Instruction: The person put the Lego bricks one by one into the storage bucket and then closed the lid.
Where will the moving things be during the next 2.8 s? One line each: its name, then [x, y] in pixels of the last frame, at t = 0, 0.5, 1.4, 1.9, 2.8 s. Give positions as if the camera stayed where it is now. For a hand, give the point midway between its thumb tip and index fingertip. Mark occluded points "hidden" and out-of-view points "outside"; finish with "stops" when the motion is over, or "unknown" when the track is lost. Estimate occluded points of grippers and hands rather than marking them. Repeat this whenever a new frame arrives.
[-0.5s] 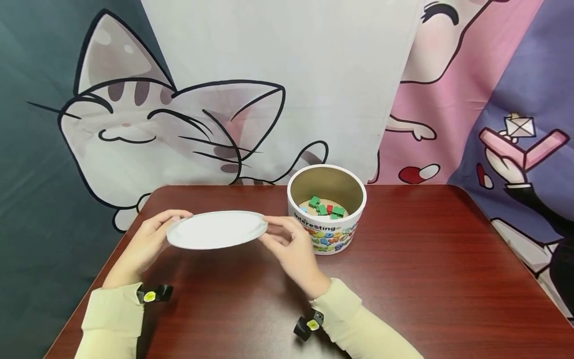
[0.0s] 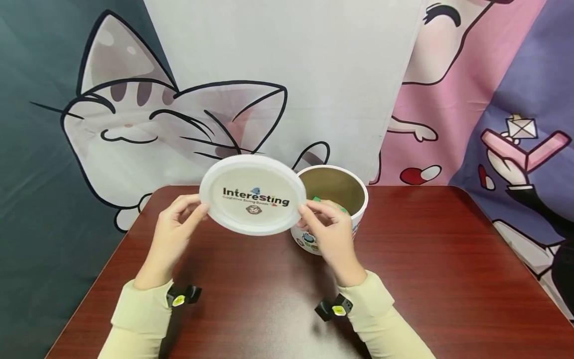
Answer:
round white bucket lid: [253, 195] [299, 183] [327, 191] stops
left hand: [207, 203] [249, 180] [291, 187] [292, 189] [314, 182]
right hand: [299, 207] [343, 188] [365, 186] [365, 187] [339, 172]

